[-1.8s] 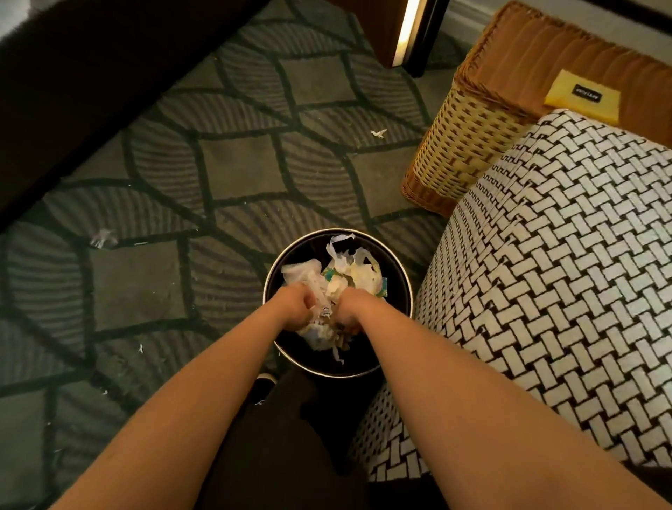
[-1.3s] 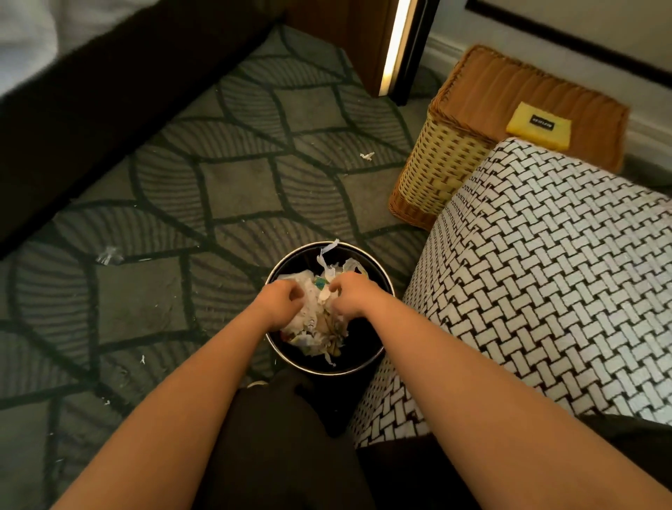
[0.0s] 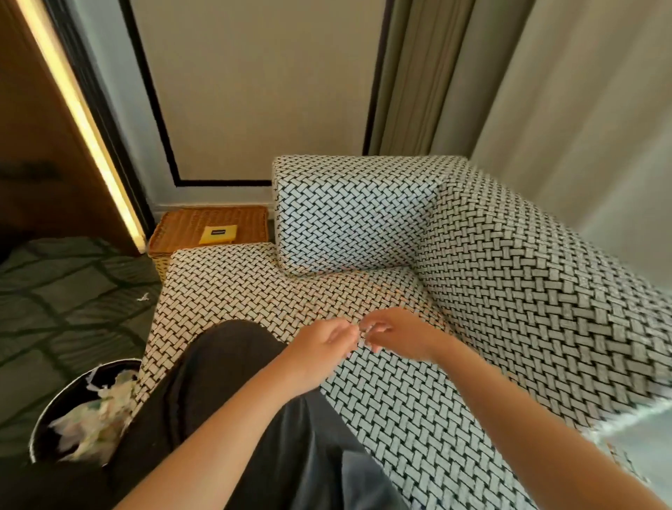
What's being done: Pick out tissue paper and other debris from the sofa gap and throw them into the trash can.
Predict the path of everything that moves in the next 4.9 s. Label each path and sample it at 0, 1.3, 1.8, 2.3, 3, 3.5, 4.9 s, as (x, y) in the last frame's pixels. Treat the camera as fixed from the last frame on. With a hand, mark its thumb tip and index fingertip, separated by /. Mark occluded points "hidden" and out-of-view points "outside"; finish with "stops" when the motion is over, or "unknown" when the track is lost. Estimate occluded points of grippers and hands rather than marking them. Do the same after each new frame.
small white tissue scraps: hidden (491, 389) (425, 422) (388, 384) (372, 379) hidden (390, 404)
left hand: (357, 325)/(361, 343) (414, 397)/(421, 414) (411, 389)/(430, 399) (387, 382)/(395, 400) (383, 383)/(388, 398) (385, 394)/(390, 402) (387, 398)/(400, 404)
right hand: (363, 334)/(353, 329) (491, 394)/(481, 396) (408, 407)/(399, 401) (466, 369)/(467, 349) (474, 360)/(479, 346) (490, 385)/(480, 366) (455, 358)/(449, 361)

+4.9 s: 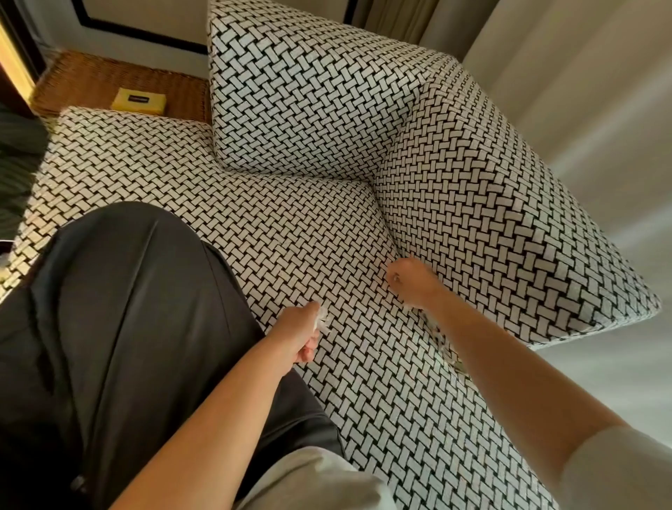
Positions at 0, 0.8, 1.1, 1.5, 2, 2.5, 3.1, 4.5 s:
torn white tissue piece: (428, 321) (415, 309) (409, 306) (413, 308) (418, 307) (426, 321) (437, 339) hidden
right hand: (394, 280)/(388, 282) (434, 314)/(421, 304) (428, 317)/(415, 304) (425, 312)/(422, 312) (419, 297)/(411, 287) (414, 316)/(412, 304) (380, 322)/(383, 330) (422, 330)/(422, 329)

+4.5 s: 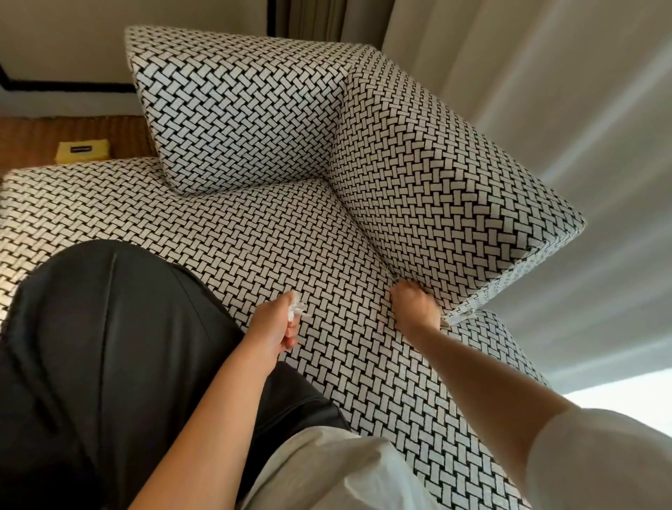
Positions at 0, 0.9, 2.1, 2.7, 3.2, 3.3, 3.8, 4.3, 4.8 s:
small white tissue scraps: (295, 307) (203, 252) outside outside hidden hidden hidden hidden hidden
torn white tissue piece: hidden (237, 260) outside outside hidden hidden hidden hidden hidden
left hand: (293, 292)/(307, 306) (193, 231)/(206, 241) outside outside outside outside outside (163, 187)/(181, 197) (323, 281)/(332, 292)
right hand: (399, 299)/(399, 298) (206, 224)/(223, 244) outside outside/(1, 343) outside outside outside (161, 179)/(148, 197) (373, 291)/(365, 290)

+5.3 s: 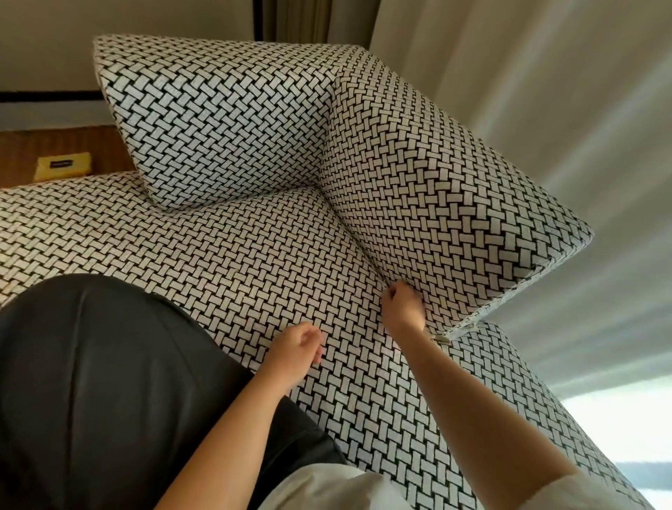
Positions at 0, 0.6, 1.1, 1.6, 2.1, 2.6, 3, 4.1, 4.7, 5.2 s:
long twisted white tissue: (443, 340) (443, 340) (443, 340) (443, 340) (443, 340) (443, 340) (443, 340) (443, 340) (465, 352) (451, 338)
left hand: (320, 330)/(327, 340) (310, 325)/(322, 337) (310, 329)/(319, 340) (306, 330)/(313, 342) (304, 327)/(314, 338) (304, 327)/(315, 340) (313, 319)/(330, 337) (312, 344)/(315, 362) (372, 356)/(384, 377) (379, 359)/(390, 380)
right hand: (388, 290)/(387, 291) (376, 316)/(373, 318) (379, 310)/(378, 313) (380, 304)/(383, 307) (381, 298)/(381, 300) (385, 295)/(383, 304) (317, 330)/(316, 342) (421, 331)/(422, 320) (464, 346)/(457, 355) (436, 332)/(452, 344)

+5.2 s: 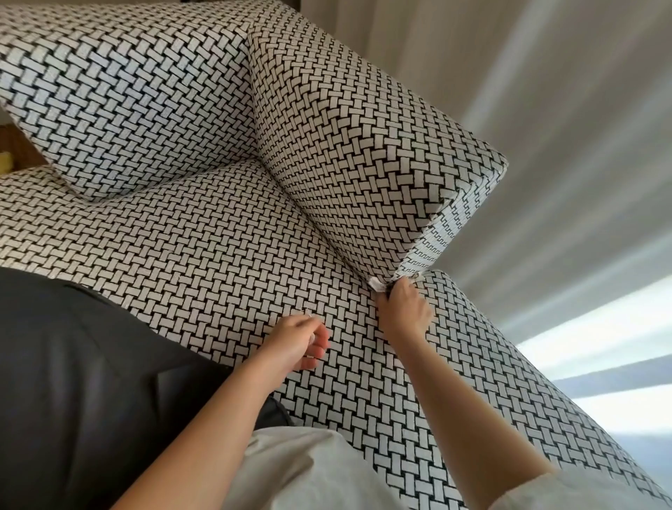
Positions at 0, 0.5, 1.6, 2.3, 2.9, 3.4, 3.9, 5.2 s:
long twisted white tissue: (380, 285) (392, 305) (270, 332) (280, 316) (285, 319) (283, 318) (284, 318) outside
left hand: (317, 317)/(329, 335) (321, 323)/(332, 337) (265, 310)/(281, 322) (263, 304)/(277, 312) (264, 306)/(278, 314) (264, 306)/(279, 311) (264, 305)/(277, 316) outside
right hand: (380, 285)/(397, 295) (380, 300)/(374, 309) (291, 320)/(281, 329) (397, 290)/(430, 270) (422, 281)/(431, 271) (427, 279)/(422, 276) (382, 286)/(393, 295) outside

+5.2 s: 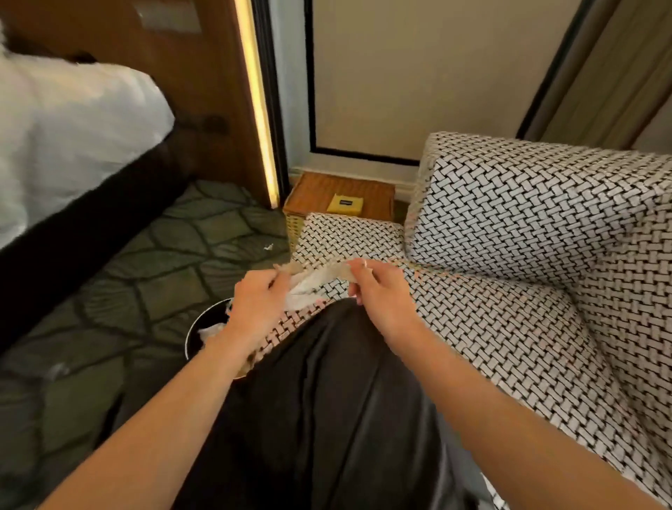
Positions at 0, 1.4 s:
long twisted white tissue: (315, 283) (235, 348)
left hand: (282, 270)/(278, 301) (228, 343)/(229, 345)
right hand: (355, 257)/(348, 289) (244, 356)/(241, 346)

